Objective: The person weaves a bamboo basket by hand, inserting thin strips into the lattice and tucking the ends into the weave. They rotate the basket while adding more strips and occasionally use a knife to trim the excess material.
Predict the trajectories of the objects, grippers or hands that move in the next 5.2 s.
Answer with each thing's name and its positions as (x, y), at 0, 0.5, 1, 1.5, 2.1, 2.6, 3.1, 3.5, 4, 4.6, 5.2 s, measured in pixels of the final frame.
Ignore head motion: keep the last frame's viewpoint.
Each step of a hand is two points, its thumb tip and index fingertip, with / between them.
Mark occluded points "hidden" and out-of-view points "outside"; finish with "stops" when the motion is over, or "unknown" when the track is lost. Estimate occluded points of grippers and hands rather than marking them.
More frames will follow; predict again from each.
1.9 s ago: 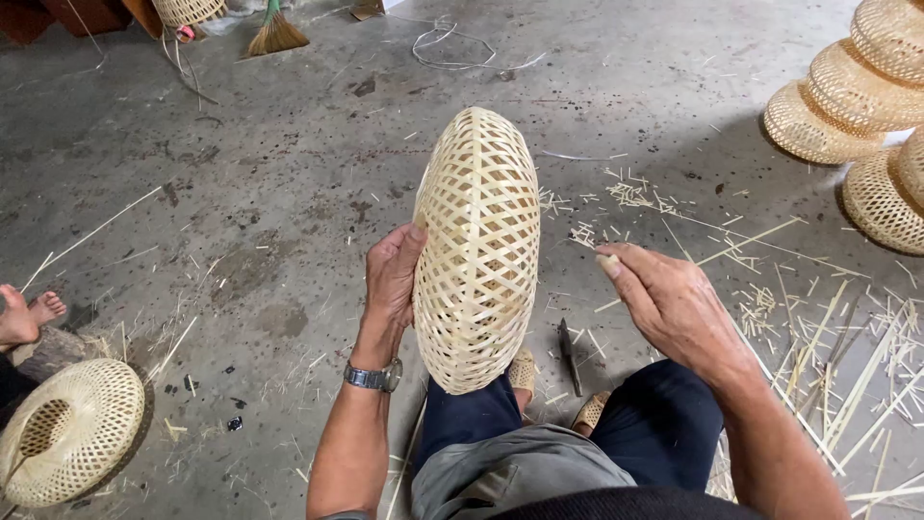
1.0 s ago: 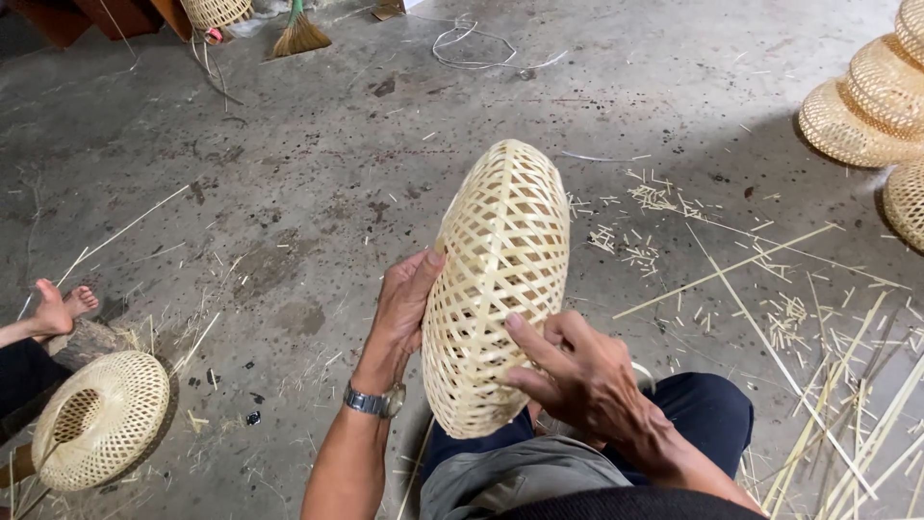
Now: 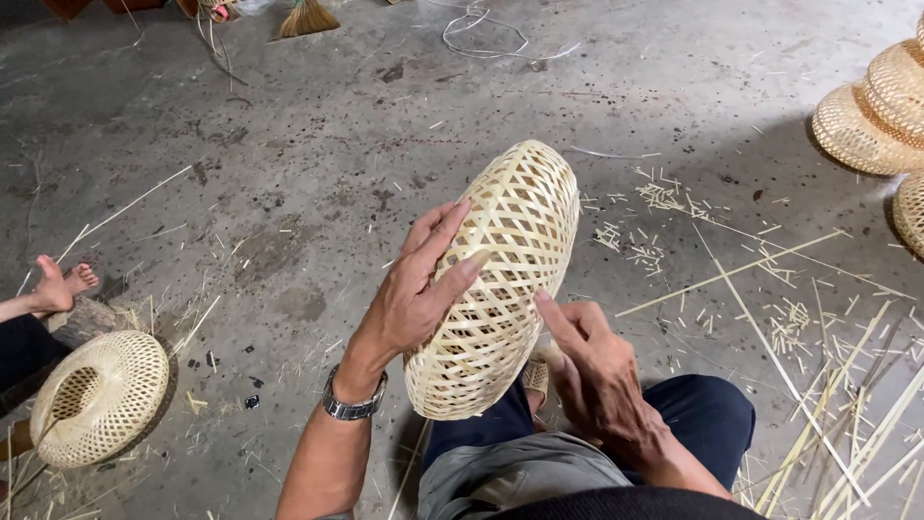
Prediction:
left hand: (474, 264)/(463, 204) (472, 277)/(446, 194) (466, 272)/(445, 198) (459, 262)/(454, 201) (471, 287)/(439, 203) (433, 297)/(439, 221) (430, 345)/(451, 274) (442, 340)/(446, 284) (444, 334)/(450, 282) (465, 263)/(436, 203) (440, 250)/(424, 201)
right hand: (552, 349)/(545, 296) (530, 338)/(529, 302) (508, 344)/(512, 311) (483, 317)/(484, 300) (571, 312)/(552, 288) (512, 341)/(534, 277) (528, 333)/(533, 272) (531, 334)/(532, 274) (531, 333)/(535, 273) (522, 315)/(512, 272) (523, 327)/(508, 312)

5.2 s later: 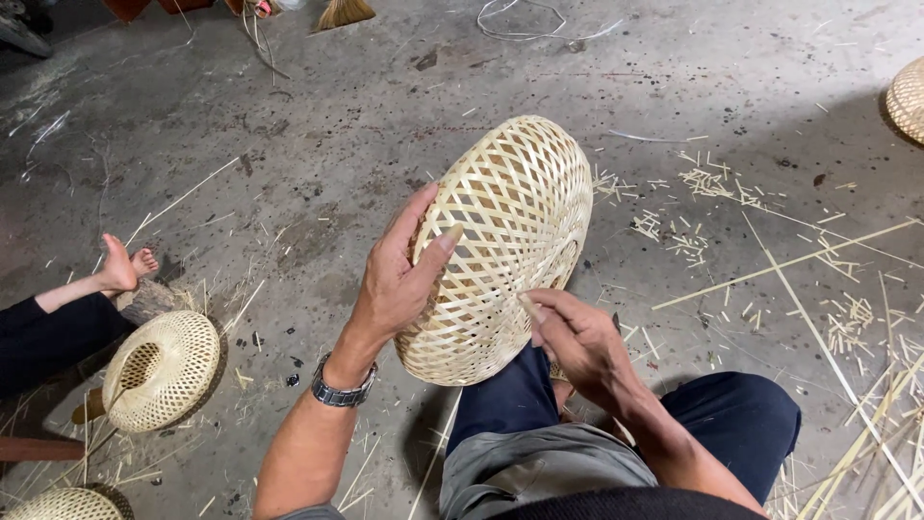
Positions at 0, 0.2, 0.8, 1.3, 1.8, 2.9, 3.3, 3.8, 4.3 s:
round woven bamboo basket: (495, 250) (497, 251) (501, 253) (503, 255) (506, 255) (511, 259) stops
thin bamboo strip: (556, 368) (568, 383) (568, 380) (576, 396) (571, 389) (604, 409) (610, 409) (609, 414) hidden
left hand: (449, 237)/(435, 188) (452, 237)/(437, 190) (465, 247)/(447, 197) (469, 247)/(451, 195) (471, 248)/(455, 197) (460, 247)/(459, 207) (487, 281)/(468, 215) (477, 283)/(466, 222) (478, 287)/(462, 226)
right hand: (537, 316)/(523, 301) (519, 318)/(506, 313) (518, 308)/(511, 326) (511, 302)/(506, 322) (512, 305)/(502, 316) (527, 308)/(519, 317) (535, 311)/(529, 324) (530, 322)/(527, 331) (518, 328)/(524, 293)

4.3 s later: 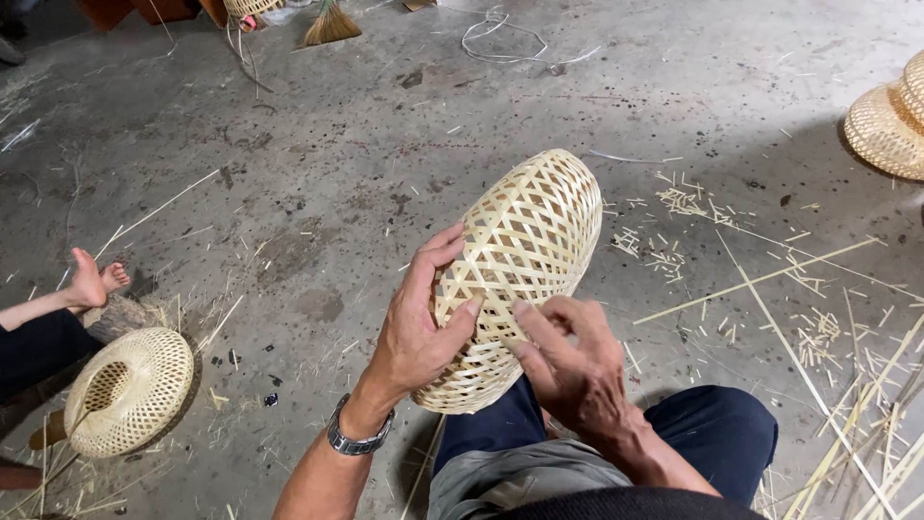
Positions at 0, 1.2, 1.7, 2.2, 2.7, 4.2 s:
left hand: (474, 302)/(459, 242) (485, 314)/(483, 254) (481, 314)/(486, 257) (484, 327)/(486, 261) (511, 331)/(490, 261) (497, 315)/(488, 246)
right hand: (512, 343)/(519, 308) (508, 344)/(500, 309) (510, 338)/(498, 312) (525, 344)/(499, 318) (536, 361)/(507, 317) (539, 360)/(531, 376)

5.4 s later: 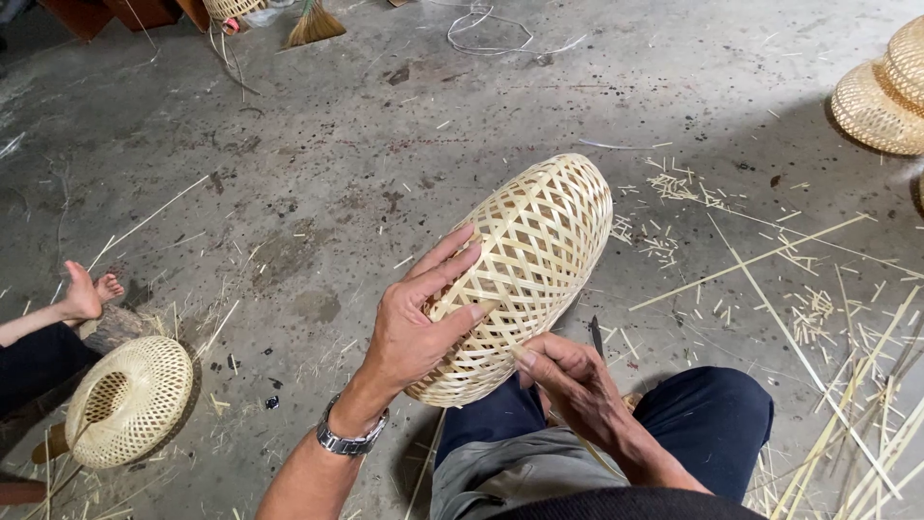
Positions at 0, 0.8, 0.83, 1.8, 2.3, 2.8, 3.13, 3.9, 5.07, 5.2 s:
thin bamboo strip: (577, 430) (514, 353) (514, 353) (515, 344) (523, 337) (613, 422) (611, 432) (530, 332) (514, 335) (514, 334)
left hand: (482, 311)/(480, 248) (482, 309)/(480, 251) (482, 308)/(480, 251) (483, 319)/(483, 248) (493, 320)/(469, 237) (500, 327)/(465, 231) (492, 323)/(464, 236) (464, 292)/(437, 211) (479, 279)/(470, 231) (471, 276)/(470, 233)
right hand: (526, 353)/(520, 378) (521, 354)/(516, 372) (520, 354)/(516, 372) (524, 348)/(519, 365) (532, 350)/(529, 360) (556, 343)/(553, 356) (545, 344)/(541, 355) (524, 347)/(536, 336) (524, 339)/(521, 346) (520, 337)/(518, 344)

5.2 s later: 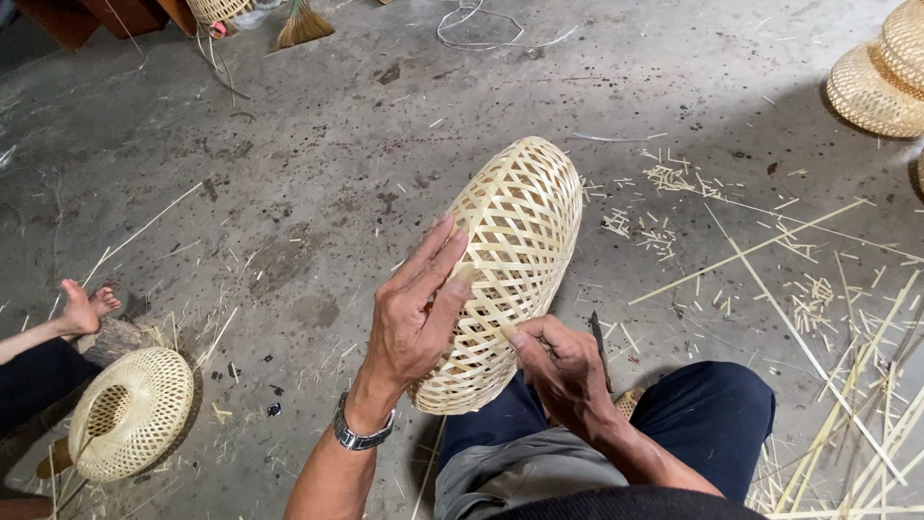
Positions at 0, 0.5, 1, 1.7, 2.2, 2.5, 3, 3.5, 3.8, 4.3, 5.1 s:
round woven bamboo basket: (498, 274) (498, 275) (501, 278) (511, 288) (508, 292) (510, 290) (510, 292) (512, 293) (512, 294) (513, 297) (507, 265)
thin bamboo strip: (510, 335) (516, 326) hidden hidden (538, 370) (543, 364) (547, 361) (552, 360) (568, 376) hidden hidden
left hand: (463, 279)/(461, 235) (454, 308)/(451, 254) (455, 308)/(461, 258) (481, 343)/(465, 275) (500, 339)/(473, 270) (503, 341)/(478, 292) (510, 340)/(486, 299) (514, 340)/(484, 288) (506, 332)/(465, 256) (496, 323)/(477, 230) (487, 284)/(452, 231)
right hand: (515, 337)/(513, 344) (523, 342)/(517, 332) (523, 356)/(500, 307) (519, 368)/(549, 340) (544, 380)/(542, 370) (553, 368)/(552, 367) (555, 364)/(557, 366) (557, 361)/(563, 361) (534, 373)/(553, 324) (527, 363)/(536, 320) (574, 323)/(576, 283)

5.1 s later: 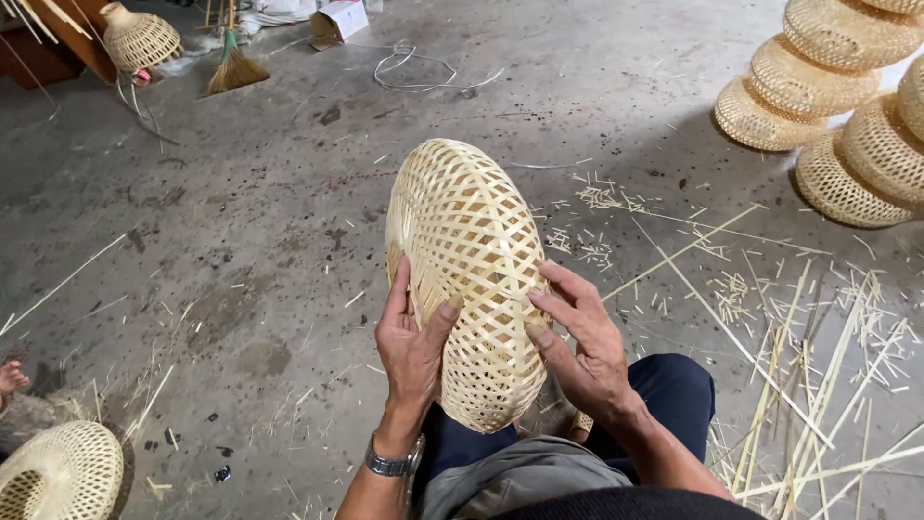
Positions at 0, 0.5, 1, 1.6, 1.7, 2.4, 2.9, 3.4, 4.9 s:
round woven bamboo basket: (468, 285) (456, 267) (469, 317) (471, 320) (471, 320) (467, 305) (462, 310) stops
left hand: (451, 304)/(410, 259) (441, 305)/(390, 256) (440, 298)/(429, 258) (446, 305)/(433, 266) (447, 307)/(434, 266) (450, 307)/(415, 269) (443, 322)/(408, 286) (447, 333)/(390, 287) (475, 350)/(468, 300)
right hand: (535, 332)/(532, 294) (532, 328)/(533, 292) (515, 319)/(495, 291) (500, 331)/(500, 325) (498, 329)/(502, 324) (517, 347)/(519, 300) (504, 368)/(504, 311) (514, 376)/(504, 315) (499, 392)/(498, 336)

